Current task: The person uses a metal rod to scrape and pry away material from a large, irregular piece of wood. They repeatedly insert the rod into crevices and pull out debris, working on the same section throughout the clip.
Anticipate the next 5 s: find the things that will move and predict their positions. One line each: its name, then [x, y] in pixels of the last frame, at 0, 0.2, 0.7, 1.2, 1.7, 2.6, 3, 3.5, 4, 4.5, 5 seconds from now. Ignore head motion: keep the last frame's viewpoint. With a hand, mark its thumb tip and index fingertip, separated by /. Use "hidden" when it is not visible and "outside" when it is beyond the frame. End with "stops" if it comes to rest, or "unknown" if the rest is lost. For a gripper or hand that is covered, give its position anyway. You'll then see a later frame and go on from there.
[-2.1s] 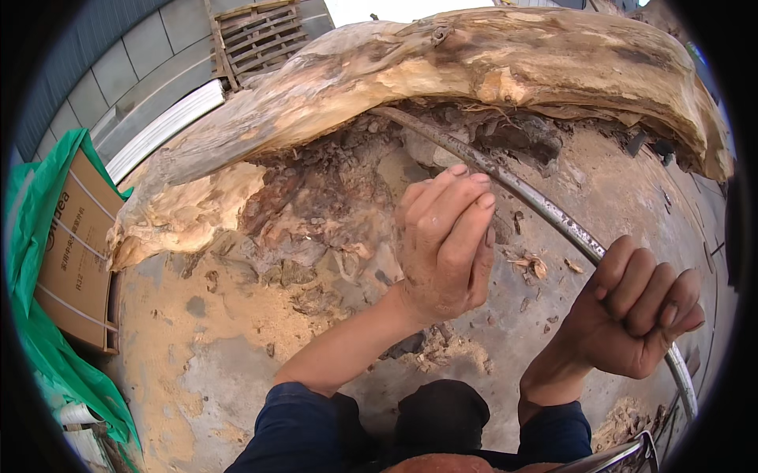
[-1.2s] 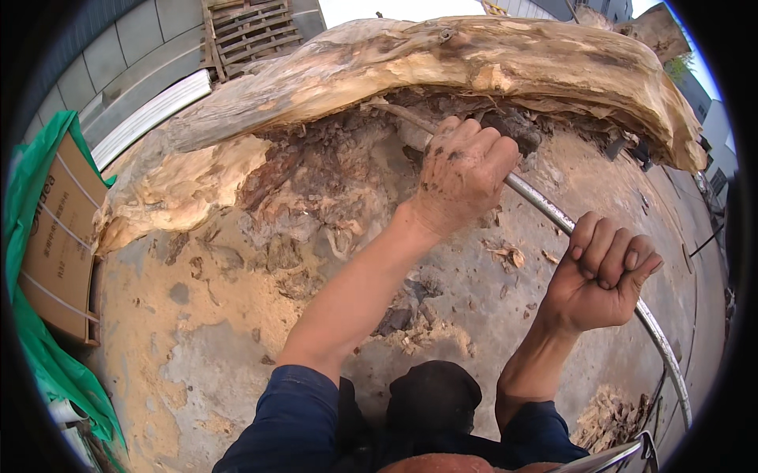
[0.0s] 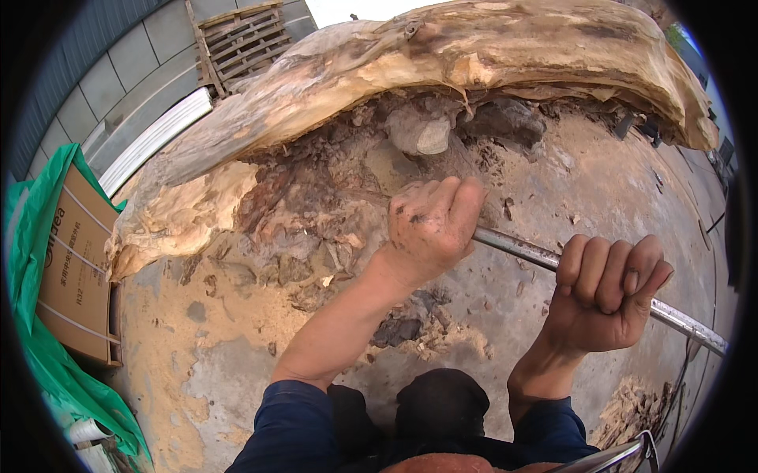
long metal pry rod: [521, 248] [529, 235] [517, 137] [541, 218] [545, 212] [526, 164] [504, 70] [524, 234] [485, 244] [469, 188] [437, 64]
left hand: [469, 205]/[473, 191] [488, 167]/[491, 156] [461, 120]/[466, 84] [499, 158]/[507, 150] [519, 152]/[519, 142] [479, 128]/[494, 105] [468, 101]/[461, 57] [501, 167]/[504, 159] [453, 197]/[451, 187] [435, 138]/[434, 126] [441, 205]/[446, 166]
right hand: [673, 265]/[633, 282] [681, 312]/[641, 314] [695, 143]/[649, 165] [692, 248]/[649, 272] [674, 272]/[641, 286] [669, 198]/[645, 224] [650, 27]/[650, 78] [695, 303]/[650, 320] [647, 273]/[588, 283] [622, 226]/[558, 232] outside

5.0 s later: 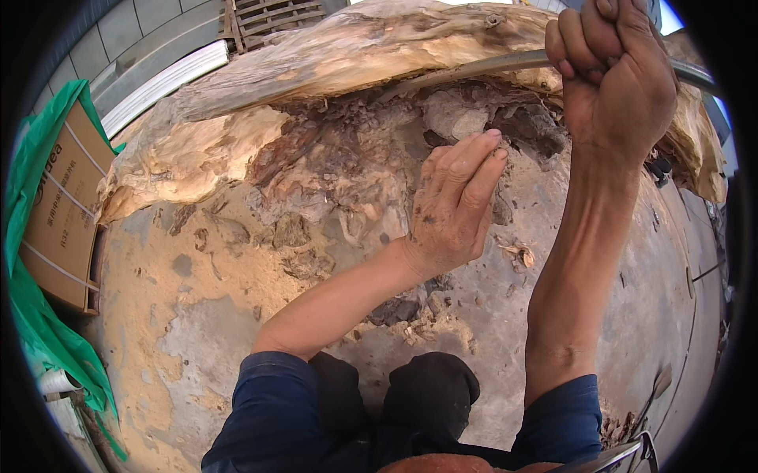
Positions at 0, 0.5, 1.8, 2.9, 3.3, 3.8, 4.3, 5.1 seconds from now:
long metal pry rod: [527, 59] [519, 214] [529, 208] [516, 210] [521, 243] [516, 263] [521, 214] [502, 232]
left hand: [478, 190]/[501, 152] [495, 193]/[504, 167] [502, 166]/[505, 163] [476, 173]/[483, 163] [498, 211]/[507, 212] [455, 231]/[465, 229] [449, 161]/[462, 153] [447, 200]/[464, 184]
right hand: outside/[603, 14] [637, 187]/[595, 204] [648, 284]/[621, 291] [606, 243]/[588, 248] [637, 310]/[619, 322] [616, 282]/[602, 296] [610, 257]/[593, 267] [574, 236]/[561, 246]

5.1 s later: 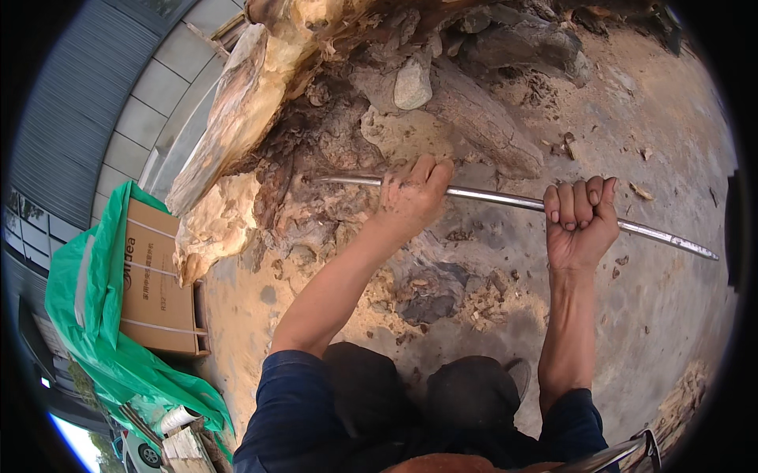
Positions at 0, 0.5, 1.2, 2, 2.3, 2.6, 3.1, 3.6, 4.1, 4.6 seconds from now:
long metal pry rod: [509, 200] [511, 210] [512, 232] [518, 247] [500, 218] [504, 230] [498, 244] [488, 217] [498, 235] [527, 210]
left hand: [439, 179]/[447, 155] [447, 156]/[450, 149] [433, 189]/[440, 181] [439, 197]/[451, 186] [404, 177]/[414, 164] [409, 167]/[422, 153] [392, 201]/[406, 187] [375, 162]/[383, 147] [370, 154]/[374, 139] [439, 137]/[462, 123]
right hand: [618, 175]/[598, 198] [650, 251]/[621, 269] [648, 262]/[616, 284] [668, 287]/[640, 308] [629, 251]/[598, 271] [647, 274]/[621, 289] [672, 268]/[659, 278] [670, 283]/[646, 311] [683, 326]/[650, 347] [700, 298]/[685, 323]

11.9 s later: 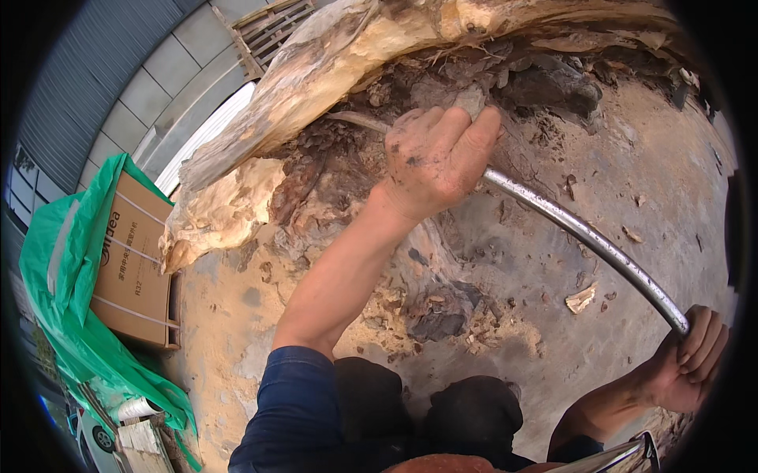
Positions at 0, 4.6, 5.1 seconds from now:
left hand: [486, 132]/[491, 113] [345, 217]/[345, 187] [428, 220]/[418, 172]

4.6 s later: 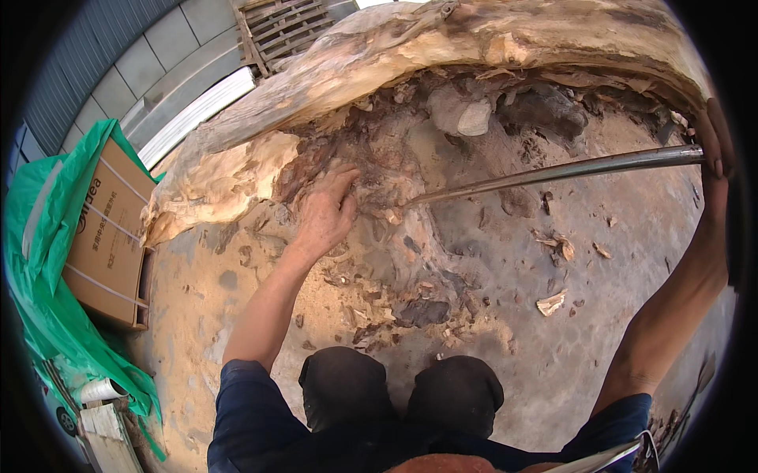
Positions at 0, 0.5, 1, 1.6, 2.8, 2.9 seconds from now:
long metal pry rod: hidden hidden [558, 195] [525, 214] [468, 222] [467, 214]
left hand: [352, 199]/[355, 172] [433, 208]/[435, 163] [478, 166]/[484, 145] [464, 168]/[472, 154] [424, 197]/[433, 188] [420, 186]/[424, 179]

